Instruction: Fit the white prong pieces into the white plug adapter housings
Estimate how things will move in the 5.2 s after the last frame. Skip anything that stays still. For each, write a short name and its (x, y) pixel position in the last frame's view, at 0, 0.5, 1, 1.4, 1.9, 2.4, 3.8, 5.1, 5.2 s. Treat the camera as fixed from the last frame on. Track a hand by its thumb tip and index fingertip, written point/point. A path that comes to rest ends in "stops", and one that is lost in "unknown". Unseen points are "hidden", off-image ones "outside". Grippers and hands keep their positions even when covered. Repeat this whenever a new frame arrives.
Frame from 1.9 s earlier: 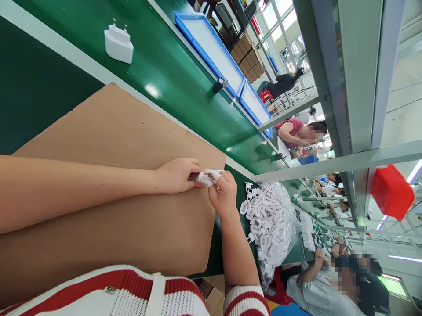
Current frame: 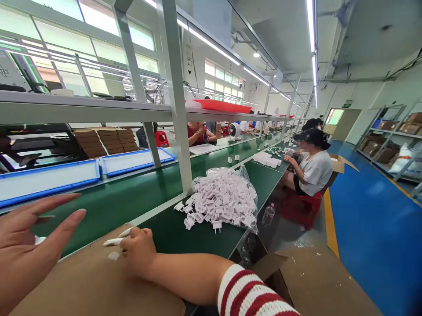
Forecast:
white adapter housing: hidden (162, 188) (162, 188) (162, 188) (162, 188) (162, 188) (162, 188) (104, 272) (102, 274)
white prong piece: hidden hidden hidden hidden hidden hidden (133, 251) (122, 247) (122, 250)
right hand: (110, 255)/(104, 247) (125, 251)/(107, 255) (116, 251)/(102, 246) (109, 272)/(95, 263) (87, 273)/(87, 267) (123, 243)/(120, 238) (135, 246)/(128, 248) (108, 254)/(120, 242) (109, 256)/(119, 242)

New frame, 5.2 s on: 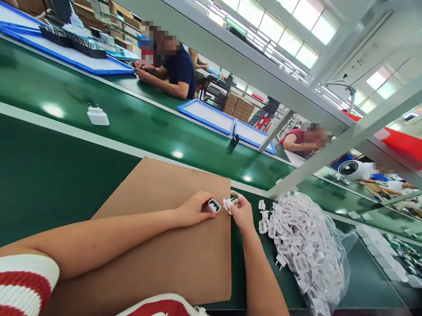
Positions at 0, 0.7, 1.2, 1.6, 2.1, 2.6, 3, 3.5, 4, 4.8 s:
white adapter housing: (214, 206) (213, 203) (212, 202) (209, 201) (207, 200) (198, 198) (201, 200) (217, 206) (212, 159) (168, 151)
white prong piece: (228, 204) (216, 197) (212, 194) (216, 195) (206, 196) (196, 194) (205, 199) (222, 207) (212, 154) (164, 143)
white adapter housing: hidden (242, 171) (242, 171) (242, 171) (242, 171) (242, 171) (242, 171) (242, 171) (242, 171) (223, 191)
white prong piece: hidden hidden hidden hidden hidden hidden hidden hidden (262, 202) (233, 210)
left hand: (216, 215)/(215, 204) (217, 209)/(216, 200) (215, 209)/(222, 197) (214, 217)/(220, 197) (218, 212)/(213, 207) (217, 211)/(208, 207) (219, 212)/(209, 208) (221, 209)/(215, 204) (217, 158)/(208, 143) (223, 193)/(220, 191)
right hand: (224, 202)/(228, 195) (227, 198)/(226, 202) (226, 200)/(227, 195) (226, 199)/(228, 195) (221, 208)/(217, 199) (223, 210)/(215, 200) (223, 210)/(216, 208) (228, 203)/(229, 194) (259, 204)/(258, 197) (235, 215)/(229, 207)

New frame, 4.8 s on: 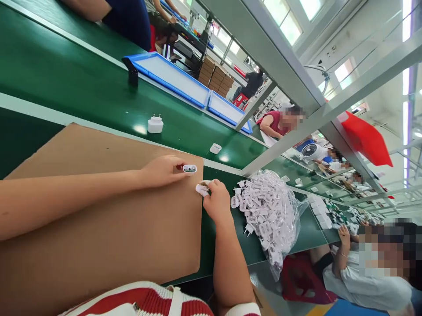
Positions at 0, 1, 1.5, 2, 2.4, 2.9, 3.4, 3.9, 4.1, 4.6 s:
white adapter housing: (189, 169) (176, 181) (178, 182) (185, 169) (155, 122) (130, 113) stops
white prong piece: (202, 189) (183, 180) (185, 182) (189, 168) (156, 116) (129, 105) stops
white adapter housing: (215, 148) (215, 148) (215, 148) (215, 148) (215, 148) (180, 143) (185, 185) (182, 184) (180, 184) (177, 183)
white prong piece: hidden hidden hidden hidden (238, 190) (216, 183) (205, 187) (194, 184) (189, 184) (186, 183)
left hand: (192, 172)/(189, 170) (189, 188)/(179, 190) (190, 190)/(183, 190) (189, 174)/(186, 170) (168, 118)/(144, 127) (182, 145)/(177, 139) (190, 190)/(187, 185) (189, 190)/(187, 188) (189, 190)/(185, 189) (189, 189)/(181, 190)
right hand: (206, 193)/(200, 186) (198, 188)/(187, 188) (199, 188)/(189, 185) (209, 184)/(214, 169) (235, 191)/(233, 187) (207, 185)/(216, 176) (203, 187)/(207, 179) (199, 184)/(196, 171) (197, 185)/(191, 179) (197, 188)/(185, 181)

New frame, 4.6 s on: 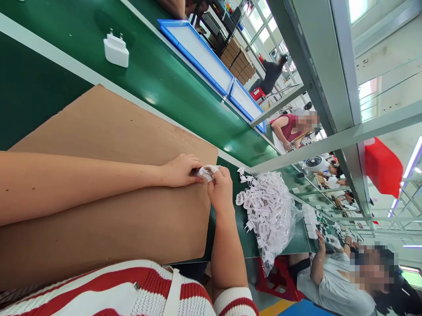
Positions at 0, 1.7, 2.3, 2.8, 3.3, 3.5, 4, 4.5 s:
white adapter housing: (202, 172) hidden hidden (179, 98) stops
white prong piece: (208, 173) hidden hidden hidden (182, 72) stops
right hand: (213, 179)/(203, 169) (228, 183)/(231, 176) (209, 191)/(221, 169) (238, 172)/(237, 166) (229, 174)/(233, 161) (235, 177)/(236, 163) (249, 174)/(237, 166) (249, 173)/(235, 164)

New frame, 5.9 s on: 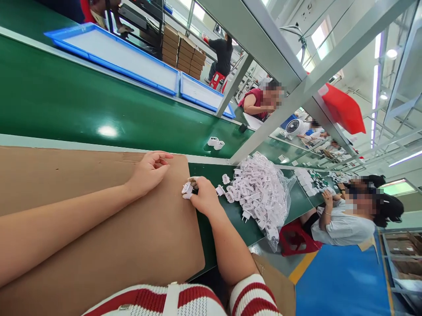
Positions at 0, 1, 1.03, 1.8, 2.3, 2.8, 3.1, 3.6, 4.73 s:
white adapter housing: (212, 141) (202, 139) (201, 139) (171, 198) (164, 194) (160, 194) (160, 194) (162, 195) (164, 139)
white prong piece: (187, 189) (190, 183) (194, 181) (188, 190) (178, 192) (175, 192) (176, 191) (178, 190) (166, 132)
left hand: (169, 165)/(173, 159) (199, 143)/(201, 135) (198, 143)/(200, 135) (178, 202)/(178, 191) (177, 198)/(172, 198) stops
right hand: (188, 197)/(185, 184) (189, 186)/(188, 180) (192, 183)/(191, 178) (182, 187)/(186, 176) (185, 192)/(180, 187) (185, 192)/(175, 188) (185, 191)/(176, 187) (185, 193)/(179, 190) (208, 177)/(212, 173)

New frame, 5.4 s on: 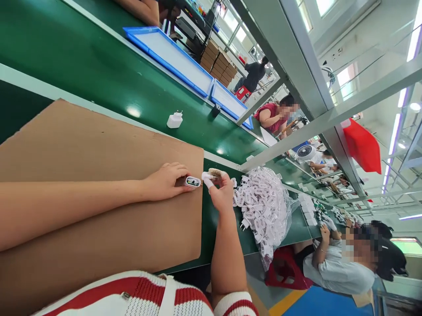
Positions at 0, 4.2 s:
right hand: (205, 178)/(208, 172) (195, 185)/(199, 177)

